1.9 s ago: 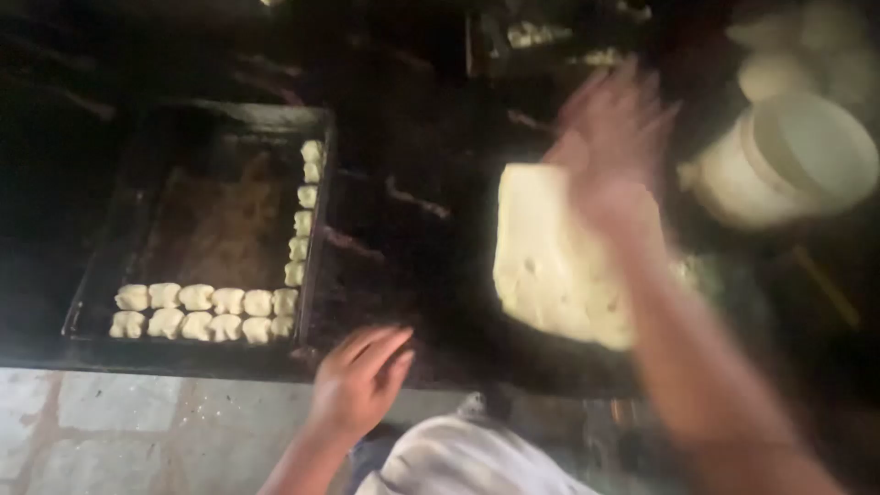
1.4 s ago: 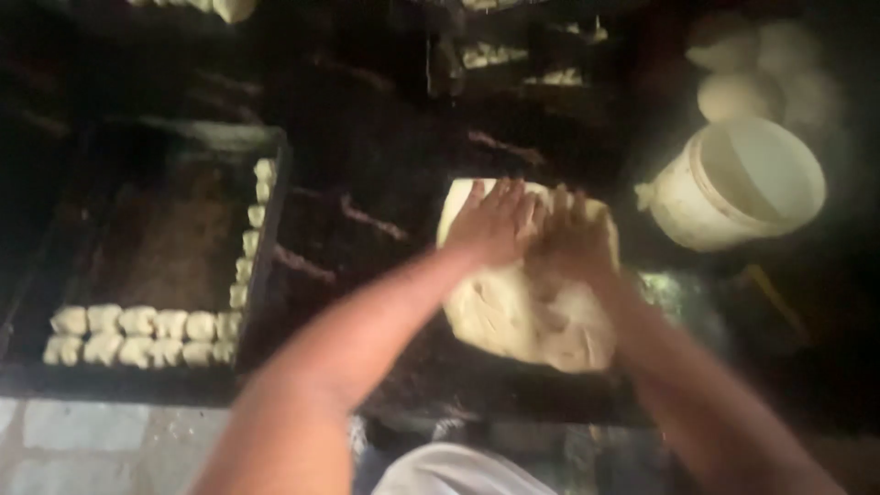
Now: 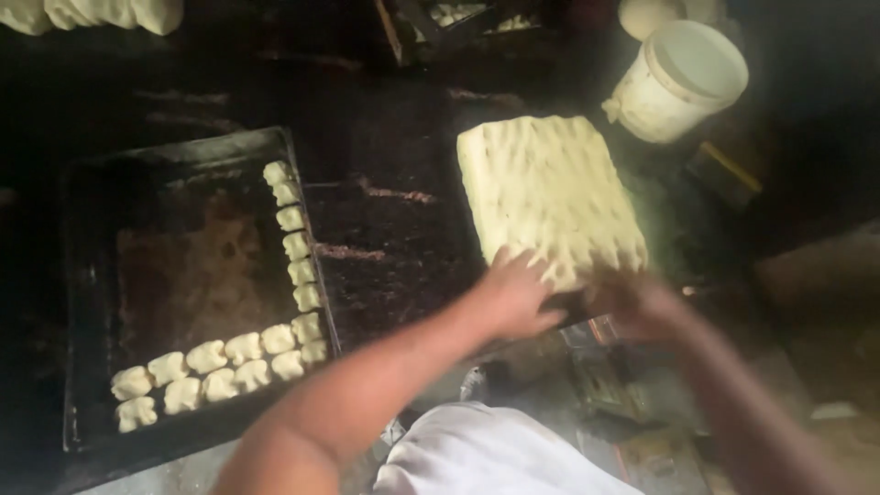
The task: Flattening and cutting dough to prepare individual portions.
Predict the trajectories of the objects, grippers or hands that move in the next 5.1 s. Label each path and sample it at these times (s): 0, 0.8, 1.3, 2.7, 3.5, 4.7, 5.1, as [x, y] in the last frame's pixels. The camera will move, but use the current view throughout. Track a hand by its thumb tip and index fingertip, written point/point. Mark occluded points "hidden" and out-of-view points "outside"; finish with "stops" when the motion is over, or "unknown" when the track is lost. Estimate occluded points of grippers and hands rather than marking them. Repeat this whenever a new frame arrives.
flattened rectangular dough sheet: [550, 201] [561, 195] [655, 53] [529, 219] [536, 203] [536, 220] [536, 216]
left hand: [555, 320]/[545, 286] [572, 234]/[569, 224] outside [437, 220]/[411, 220] [464, 244]/[447, 209] [449, 193]/[425, 151] [428, 197]/[406, 163]
right hand: [598, 296]/[588, 276] [640, 231]/[619, 222] outside [631, 196]/[643, 178] [633, 196]/[649, 171] [597, 142]/[615, 80] [563, 143]/[567, 111]

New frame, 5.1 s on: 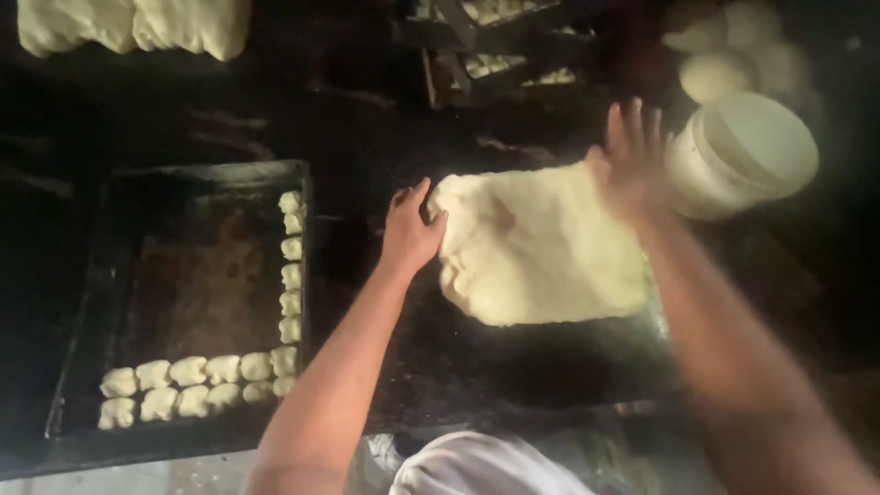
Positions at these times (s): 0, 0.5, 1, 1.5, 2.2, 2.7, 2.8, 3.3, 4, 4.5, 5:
flattened rectangular dough sheet: [542, 245] [541, 222] [554, 226] [547, 246] [545, 218] [542, 218] [547, 212] [541, 218] [549, 213] [538, 227] [535, 226]
left hand: [439, 210]/[423, 176] [406, 288]/[393, 258] [426, 303]/[419, 273] [496, 305]/[489, 272] [485, 289]/[507, 252] [503, 291]/[496, 239] [495, 279]/[479, 237] [453, 302]/[435, 268] [444, 305]/[431, 269] [456, 311]/[446, 276] [476, 201]/[463, 159]
right hand: [579, 179]/[589, 149] [498, 178]/[503, 145] [455, 192]/[462, 155] [578, 186]/[595, 156] [591, 220]/[595, 193] [516, 244]/[518, 204] [506, 249]/[509, 205] [470, 268]/[474, 223] [473, 200]/[480, 157] [452, 185]/[443, 172] [502, 188]/[524, 144]

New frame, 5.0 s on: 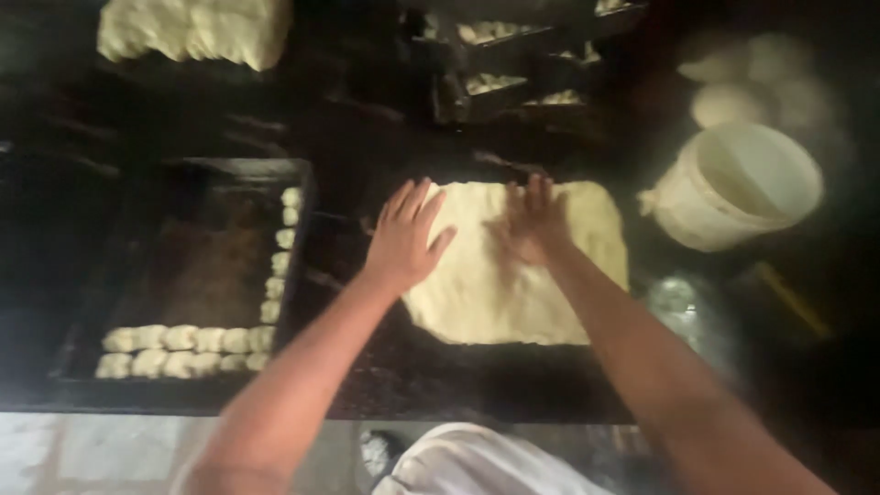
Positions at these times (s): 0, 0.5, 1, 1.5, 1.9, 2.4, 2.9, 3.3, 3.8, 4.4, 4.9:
flattened rectangular dough sheet: [516, 261] [518, 266] [532, 260] [533, 260] [539, 261] [538, 257] [527, 261] [535, 264] [530, 261] [549, 262] [556, 261]
left hand: [452, 234]/[442, 195] [480, 224]/[462, 187] [509, 264]/[491, 222] [509, 292]/[496, 248] [508, 293]/[498, 249] [503, 290]/[494, 245] [503, 288]/[491, 244] [506, 288]/[492, 244] [504, 289]/[492, 246] [603, 325]/[604, 274] [633, 251]/[627, 208]
right hand: [491, 223]/[516, 182] [567, 215]/[577, 209] [591, 260]/[601, 226] [603, 285]/[631, 264] [606, 268]/[635, 217] [552, 242]/[571, 201] [563, 215]/[577, 186] [574, 257]/[590, 217] [585, 283]/[602, 246] [713, 295]/[698, 287] [712, 336]/[709, 324]

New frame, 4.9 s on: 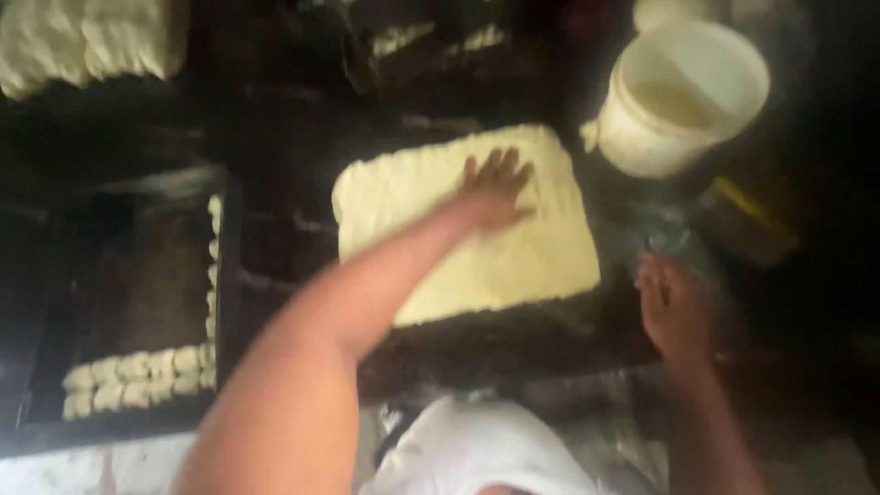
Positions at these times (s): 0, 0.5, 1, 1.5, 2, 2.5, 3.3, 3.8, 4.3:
left hand: [542, 199]/[535, 152] [583, 155]/[569, 123] [607, 247]/[591, 190] [479, 154]/[450, 122] [385, 216]/[357, 182] [399, 261]/[376, 219] [565, 249]/[545, 206] [563, 180]/[535, 138] [442, 182]/[419, 151]
right hand: [646, 275]/[646, 261] [649, 270]/[643, 257] [661, 255]/[650, 244] [660, 260]/[650, 247] [656, 271]/[650, 261] [639, 273]/[633, 268] [647, 257]/[638, 249] [639, 265]/[634, 256] [648, 257]/[636, 247]

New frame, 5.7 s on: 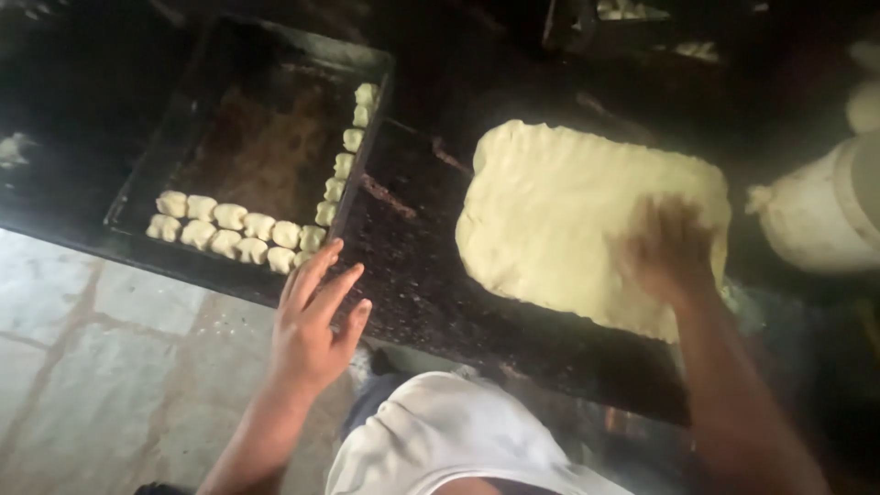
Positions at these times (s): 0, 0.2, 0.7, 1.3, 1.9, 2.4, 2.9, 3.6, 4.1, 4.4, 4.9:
flattened rectangular dough sheet: [594, 227] [594, 228] [602, 241] [593, 249] [607, 265] [613, 264] [613, 264] [605, 254] [618, 244] [600, 240] [589, 237]
left hand: [367, 302]/[361, 269] [367, 286]/[361, 253] [349, 283]/[346, 254] [386, 296]/[388, 269] [466, 336]/[460, 294] [475, 334]/[468, 291] [478, 330]/[471, 289] [466, 318]/[456, 283] [467, 320]/[456, 285] [469, 318]/[459, 285] [474, 315]/[466, 283]
right hand: [621, 233]/[651, 191] [561, 153]/[581, 121] [506, 195]/[515, 167] [517, 309]/[527, 288] [583, 269]/[611, 225] [737, 240]/[733, 242] [682, 278]/[711, 247] [729, 316]/[737, 340] [672, 184]/[692, 148] [502, 163]/[519, 130] [511, 268]/[524, 228]

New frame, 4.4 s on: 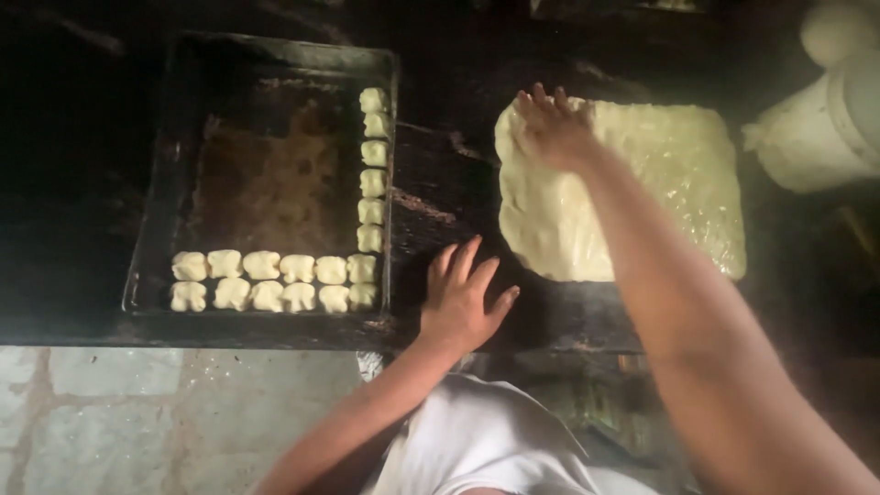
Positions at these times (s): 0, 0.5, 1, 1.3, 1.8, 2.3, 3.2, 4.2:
flattened rectangular dough sheet: [622, 190] [626, 189] [645, 205] [638, 204] stops
dough scraper with yellow handle: [848, 241] [848, 241] [848, 241] [848, 241] hidden hidden [583, 154] [612, 210]
left hand: [513, 292]/[494, 258] [518, 288]/[502, 255] [527, 296]/[516, 266] [527, 294]/[517, 263] [520, 291]/[509, 258] [527, 301]/[517, 270] [315, 300]/[304, 271] [372, 288]/[365, 258]
right hand: [511, 121]/[521, 82] [540, 231]/[548, 187] [691, 264]/[695, 234] [745, 245]/[734, 253] unknown

